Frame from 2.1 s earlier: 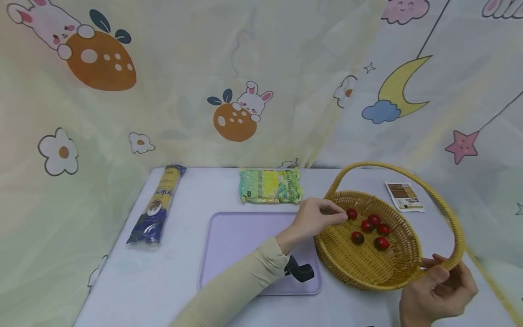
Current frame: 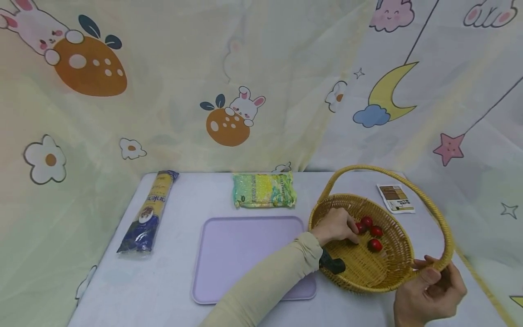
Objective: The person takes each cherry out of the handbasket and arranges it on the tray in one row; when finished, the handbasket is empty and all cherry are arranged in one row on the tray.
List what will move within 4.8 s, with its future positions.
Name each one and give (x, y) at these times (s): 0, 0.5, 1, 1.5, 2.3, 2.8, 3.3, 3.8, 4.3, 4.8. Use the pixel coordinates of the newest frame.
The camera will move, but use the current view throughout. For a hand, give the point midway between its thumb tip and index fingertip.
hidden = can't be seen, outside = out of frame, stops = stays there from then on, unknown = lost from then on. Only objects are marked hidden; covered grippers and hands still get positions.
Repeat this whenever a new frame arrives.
red cherry: hidden (352, 233) (323, 222) (276, 223) (213, 252) (210, 256) stops
left hand: (363, 240) (359, 231) (328, 222) (278, 224) (215, 255) (212, 259) (225, 241) (291, 223) (349, 217) (367, 212)

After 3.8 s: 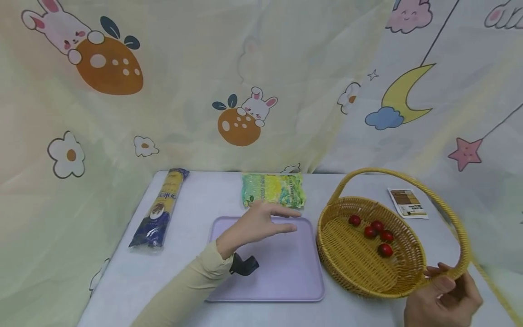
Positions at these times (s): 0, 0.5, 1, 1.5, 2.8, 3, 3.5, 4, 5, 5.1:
red cherry: (355, 220) (355, 220) (355, 220) hidden hidden hidden (349, 220) (313, 225) (239, 243) (238, 245)
left hand: (301, 224) (360, 220) (378, 216) (373, 218) (367, 224) (368, 223) (355, 222) (318, 227) (244, 245) (242, 248)

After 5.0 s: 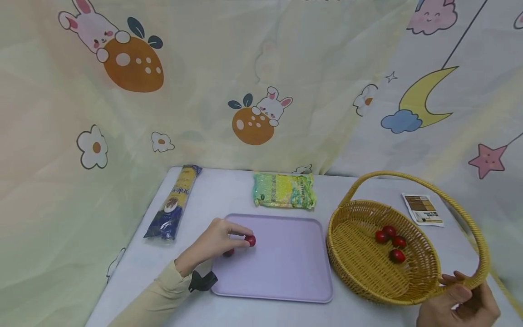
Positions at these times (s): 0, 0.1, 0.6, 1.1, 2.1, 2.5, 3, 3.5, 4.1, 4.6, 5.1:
left hand: (254, 243) (252, 245) (249, 248) (250, 241) (363, 216) (396, 216) (399, 225) (394, 237) (393, 240) (396, 249) (397, 248)

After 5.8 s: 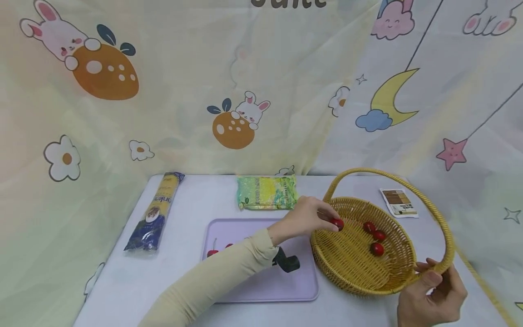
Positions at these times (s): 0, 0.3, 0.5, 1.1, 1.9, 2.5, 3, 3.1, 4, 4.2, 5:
red cherry: (337, 224) (300, 226) (270, 232) (247, 247) stops
left hand: (343, 227) (305, 229) (276, 236) (251, 252) (249, 254) (250, 242) (276, 222) (288, 222) (375, 209) (377, 209) (378, 223)

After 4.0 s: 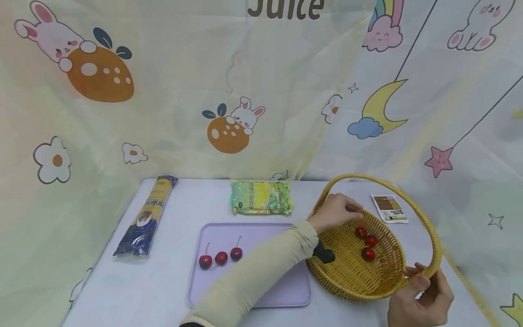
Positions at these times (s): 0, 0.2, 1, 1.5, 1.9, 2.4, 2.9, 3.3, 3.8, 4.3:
red cherry: (360, 233) (360, 233) (360, 233) (363, 233) (365, 236) (366, 226) (334, 224) (293, 232) (260, 247) (253, 254)
left hand: (367, 214) (369, 214) (370, 228) (369, 235) (369, 238) (369, 227) (338, 226) (296, 235) (264, 251) (256, 258)

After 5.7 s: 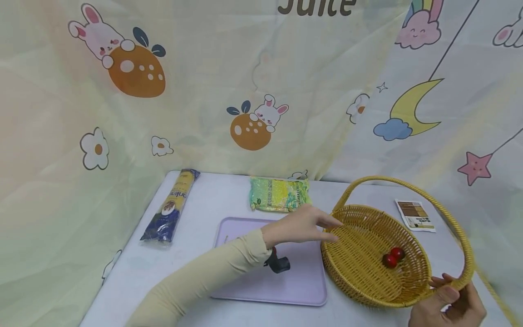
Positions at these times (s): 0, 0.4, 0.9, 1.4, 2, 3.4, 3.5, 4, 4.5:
red cherry: (390, 261) (390, 261) (390, 261) (390, 261) (390, 262) (370, 235) (362, 235) (309, 237) (288, 249)
left hand: (344, 236) (385, 231) (403, 236) (400, 253) (396, 265) (377, 241) (368, 239) (316, 241) (295, 255)

